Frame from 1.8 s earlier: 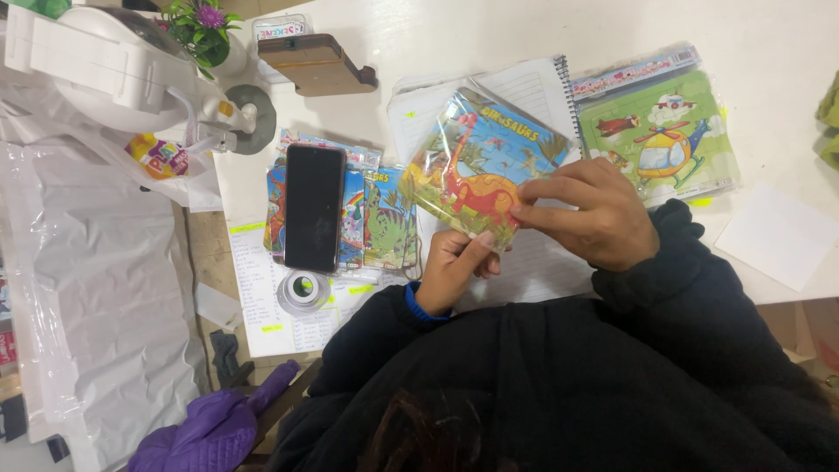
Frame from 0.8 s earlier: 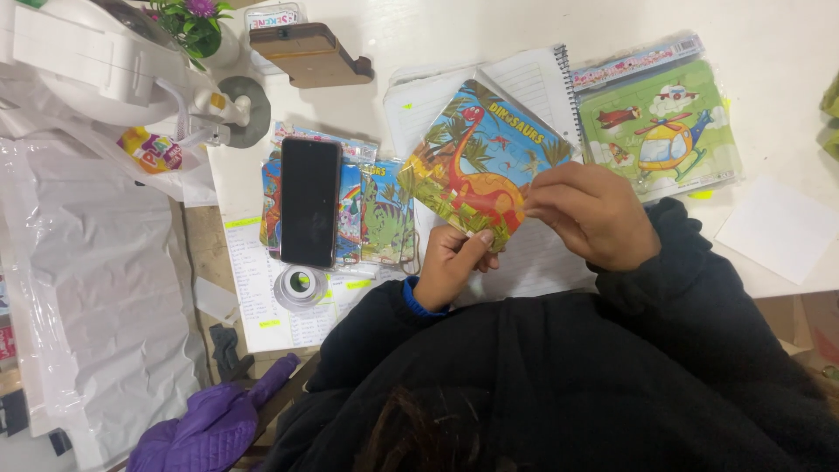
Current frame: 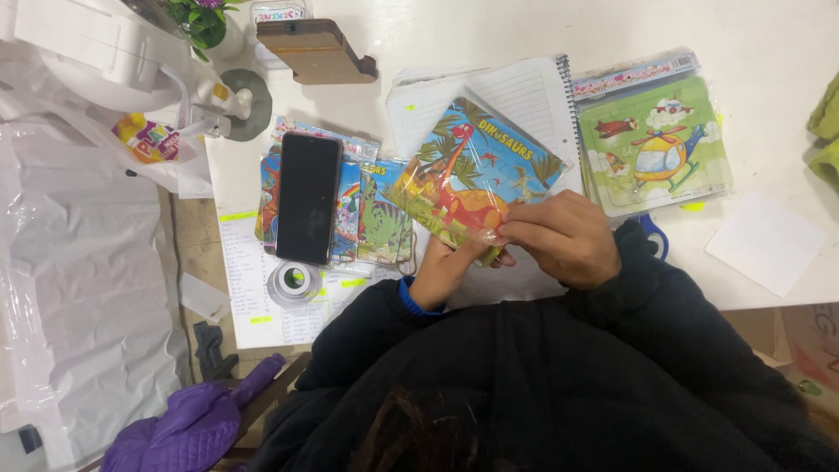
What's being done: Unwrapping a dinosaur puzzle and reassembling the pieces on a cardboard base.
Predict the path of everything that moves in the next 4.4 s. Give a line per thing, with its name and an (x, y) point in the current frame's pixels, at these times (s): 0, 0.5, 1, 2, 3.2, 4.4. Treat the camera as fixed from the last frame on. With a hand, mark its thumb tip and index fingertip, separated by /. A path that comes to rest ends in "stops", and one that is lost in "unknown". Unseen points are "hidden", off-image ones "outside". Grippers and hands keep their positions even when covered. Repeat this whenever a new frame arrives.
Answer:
dinosaur puzzle board: (475, 178) (489, 181) (483, 180) (471, 179) (445, 178) (457, 170)
clear plastic wrapper with cardboard strip: (480, 170) (513, 137) (528, 138) (527, 129) (625, 112) (609, 107)
left hand: (485, 233)/(501, 221) (491, 234)/(507, 227) (488, 231)/(507, 228) (477, 228)/(497, 219) (467, 223)/(483, 218) (460, 209)/(491, 212)
right hand: (511, 237)/(506, 227) (615, 162)/(616, 157) (606, 225)/(626, 176) (583, 162)/(585, 133) (686, 114)/(685, 95) (557, 216)/(551, 199)

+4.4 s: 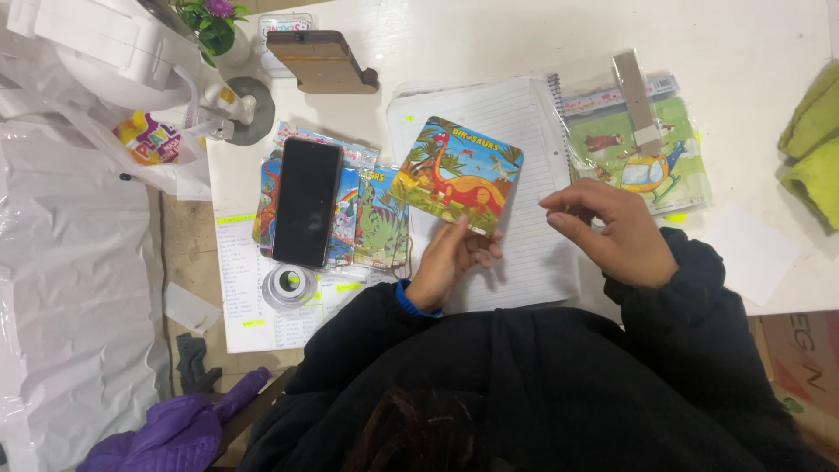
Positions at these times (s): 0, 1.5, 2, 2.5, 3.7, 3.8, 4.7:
dinosaur puzzle board: (458, 176) (476, 176) stops
left hand: (459, 215)/(488, 219) (481, 241)/(497, 247) (481, 244)/(501, 222) (479, 255)/(502, 219) (485, 242)/(488, 226) (482, 236)/(491, 222) (489, 246)/(503, 241)
right hand: (553, 222)/(547, 206) (506, 253)/(497, 224) (498, 254)/(490, 237) (509, 245)/(490, 238) (490, 245)/(491, 230) (494, 244)/(490, 233) (500, 248)/(494, 234)

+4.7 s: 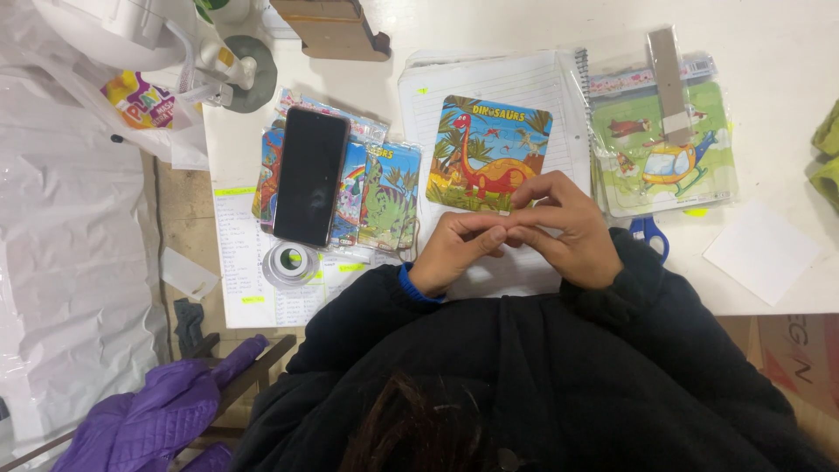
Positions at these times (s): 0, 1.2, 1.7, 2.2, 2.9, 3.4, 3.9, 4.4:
dinosaur puzzle board: (489, 155) (489, 155) (489, 155) (489, 155) (503, 167) (515, 192) (542, 132) (468, 139)
bunch of jigsaw pieces: hidden hidden hidden hidden hidden (511, 235) (511, 235) (489, 231)
left hand: (501, 232)/(515, 227) (476, 207)/(503, 220) (483, 211)/(502, 216) (473, 201)/(460, 159) (451, 203)/(434, 157) (453, 217)/(457, 159) (479, 200)/(445, 148) (436, 176)/(439, 159)
right hand: (513, 235)/(508, 220) (653, 182)/(643, 167) (629, 197)/(624, 175) (577, 216)/(574, 184) (565, 203)/(558, 177) (588, 217)/(559, 195) (592, 156)/(595, 121) (478, 267)/(486, 192)

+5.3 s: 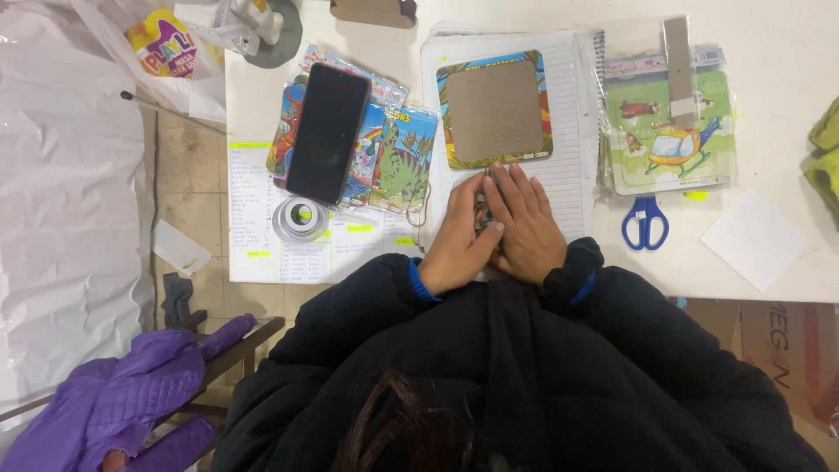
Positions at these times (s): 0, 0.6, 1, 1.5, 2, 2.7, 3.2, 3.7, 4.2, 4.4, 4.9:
bunch of jigsaw pieces: (486, 220) (502, 210) (504, 223) (502, 226) (508, 220) (520, 230) (524, 230) (519, 227) (514, 226) (514, 230) (504, 229)
left hand: (496, 227)/(481, 175) (489, 197)/(487, 164) (483, 203)/(493, 181) (486, 260)/(501, 188) (494, 216)/(505, 190) (508, 222)/(525, 196) (504, 229)/(530, 191) (500, 209)/(512, 181) (496, 205)/(500, 176) (501, 206)/(510, 184) (494, 204)/(497, 186)
right hand: (481, 247)/(492, 177) (503, 211)/(500, 185) (520, 247)/(512, 184) (518, 251)/(508, 197) (538, 231)/(518, 190) (582, 220)/(579, 203) (622, 223)/(636, 216) (624, 224)/(619, 209) (598, 223)/(611, 218) (527, 242)/(540, 211) (546, 234)/(538, 205)

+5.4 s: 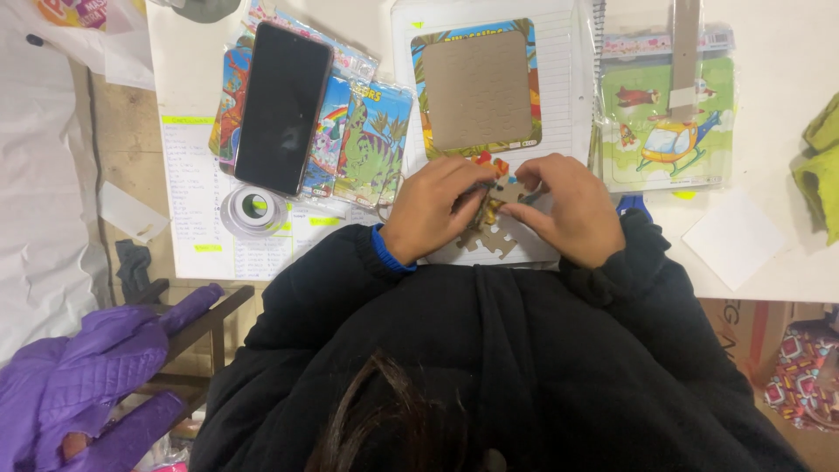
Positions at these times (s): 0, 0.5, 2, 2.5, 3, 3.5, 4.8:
bunch of jigsaw pieces: (490, 212) (494, 203) (498, 193) (498, 193) (490, 214) (489, 221) (482, 203)
blue corner jigsaw piece: (529, 197) (535, 196) (501, 42) (511, 53) stops
blue jigsaw piece with yellow letters: hidden hidden hidden hidden (507, 204) (510, 189) (478, 56)
left hand: (481, 193)/(489, 174) (471, 208)/(499, 183) (510, 184)/(513, 137) (492, 188)/(509, 162) (481, 212)/(494, 178) (475, 213)/(481, 192) (493, 175)/(485, 127)
right hand: (506, 212)/(523, 173) (549, 203)/(543, 164) (511, 63)/(502, 32) (537, 146)/(537, 97) (529, 201)/(522, 181) (518, 201)/(525, 173) (491, 51)/(486, 39)

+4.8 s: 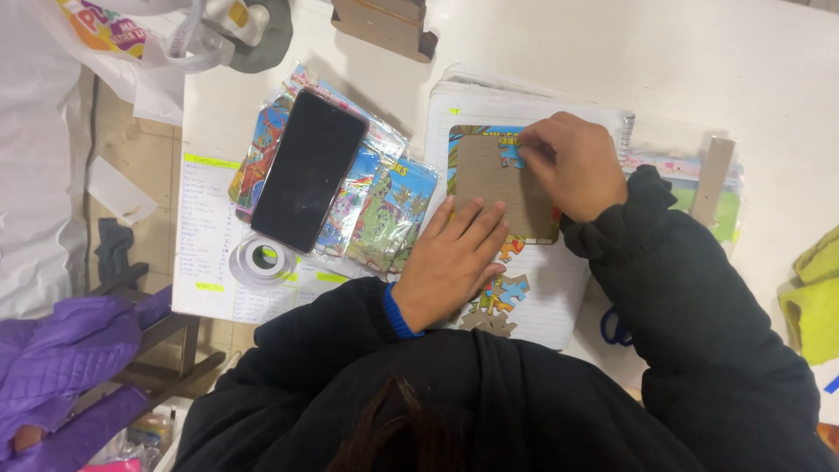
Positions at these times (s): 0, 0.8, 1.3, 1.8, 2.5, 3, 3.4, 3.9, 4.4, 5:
left hand: (503, 269)/(504, 223) (504, 264)/(500, 216) (504, 261)/(501, 213) (502, 263)/(499, 213) (504, 242)/(504, 210) (505, 201)/(503, 153) (506, 198)/(509, 147) (494, 195)/(507, 150) (493, 192)/(505, 149) (491, 199)/(505, 151)
right hand: (524, 152)/(521, 139) (509, 168)/(511, 155) (505, 185)/(501, 151) (515, 195)/(499, 150) (525, 173)/(524, 152) (517, 206)/(521, 165) (517, 196)/(523, 153) (517, 202)/(520, 154) stops

